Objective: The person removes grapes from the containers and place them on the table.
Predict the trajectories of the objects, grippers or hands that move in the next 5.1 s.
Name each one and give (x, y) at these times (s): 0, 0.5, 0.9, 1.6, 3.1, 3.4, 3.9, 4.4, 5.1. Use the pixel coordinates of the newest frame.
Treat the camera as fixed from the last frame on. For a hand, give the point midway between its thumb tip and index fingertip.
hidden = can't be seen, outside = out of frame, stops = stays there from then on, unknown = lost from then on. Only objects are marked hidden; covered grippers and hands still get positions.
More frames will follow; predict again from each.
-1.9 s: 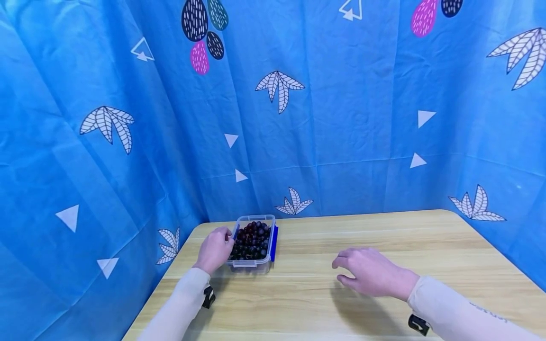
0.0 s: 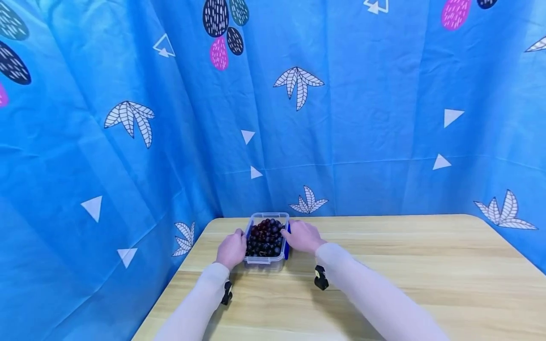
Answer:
clear plastic container with blue clip: (266, 241) (266, 241) (269, 242) (284, 250) (310, 265) (311, 265) (312, 266) stops
small black grape bunch: (263, 250) (263, 249) (266, 250) (281, 261) (307, 276) (309, 277) (310, 278) stops
large dark purple grape bunch: (276, 232) (275, 231) (278, 232) (294, 239) (319, 252) (321, 252) stops
left hand: (241, 238) (241, 238) (243, 239) (257, 247) (279, 261) (280, 262) stops
right hand: (282, 226) (281, 226) (284, 227) (300, 233) (325, 245) (326, 247) (328, 248) stops

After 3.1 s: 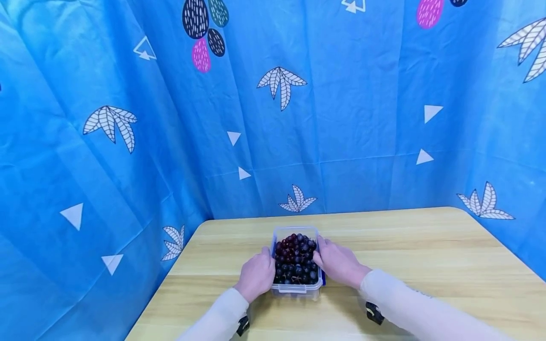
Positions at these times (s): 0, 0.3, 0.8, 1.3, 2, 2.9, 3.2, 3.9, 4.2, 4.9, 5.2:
left hand: (268, 260) (269, 261) (270, 262) (271, 262) (272, 263) (277, 244) stops
right hand: (312, 243) (313, 244) (315, 246) (317, 246) (318, 246) (318, 246) (318, 246) (306, 246) (295, 253) (288, 271) (288, 273)

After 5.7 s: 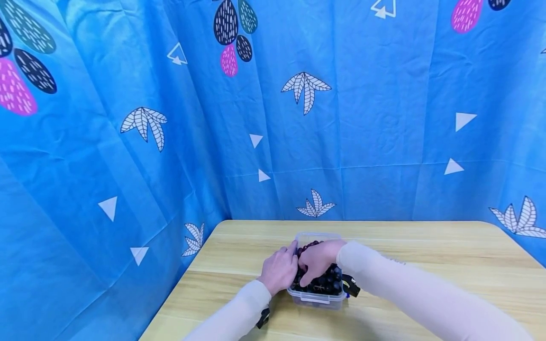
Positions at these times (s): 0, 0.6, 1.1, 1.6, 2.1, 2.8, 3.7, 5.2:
small black grape bunch: (317, 283) (318, 284) (319, 283) (317, 281) (316, 277) (317, 262) (341, 249) (369, 267)
right hand: (302, 283) (302, 287) (307, 286) (310, 282) (310, 275) (316, 255) (345, 239) (371, 260)

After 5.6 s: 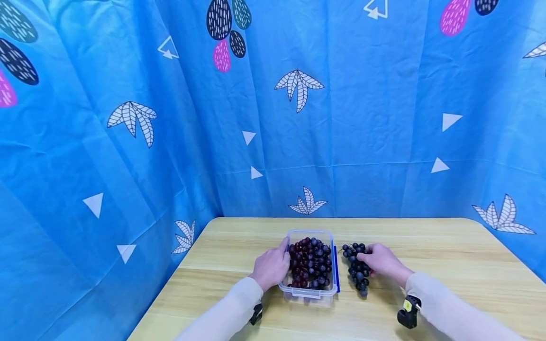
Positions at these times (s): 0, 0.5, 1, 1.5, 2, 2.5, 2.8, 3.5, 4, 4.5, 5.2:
right hand: (358, 260) (359, 253) (356, 259) (350, 256) (357, 249) (356, 253) (356, 251) (341, 247) (319, 242) (305, 240) (308, 249)

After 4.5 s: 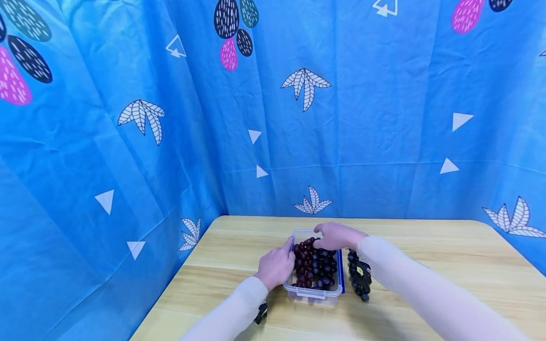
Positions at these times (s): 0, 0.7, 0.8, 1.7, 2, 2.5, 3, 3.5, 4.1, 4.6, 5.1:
right hand: (310, 240) (313, 249) (313, 249) (312, 252) (311, 251) (312, 253) (313, 255) (313, 256) (310, 251) (310, 250) (307, 245)

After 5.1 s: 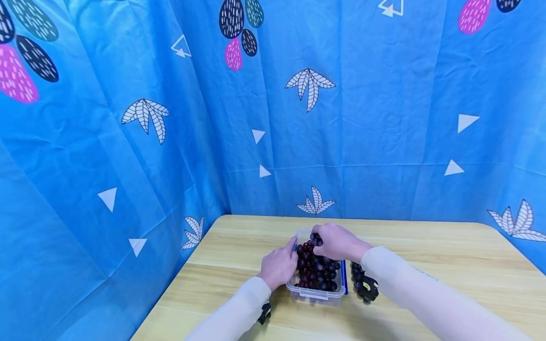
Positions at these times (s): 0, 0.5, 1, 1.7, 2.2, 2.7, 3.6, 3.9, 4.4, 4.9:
large dark purple grape bunch: (325, 261) (324, 258) (332, 251) (348, 243) (368, 247) (389, 259) (413, 283) (412, 281) (407, 275) (402, 270)
right hand: (310, 245) (312, 237) (318, 229) (334, 218) (354, 222) (372, 233) (390, 258) (390, 256) (388, 246) (383, 239)

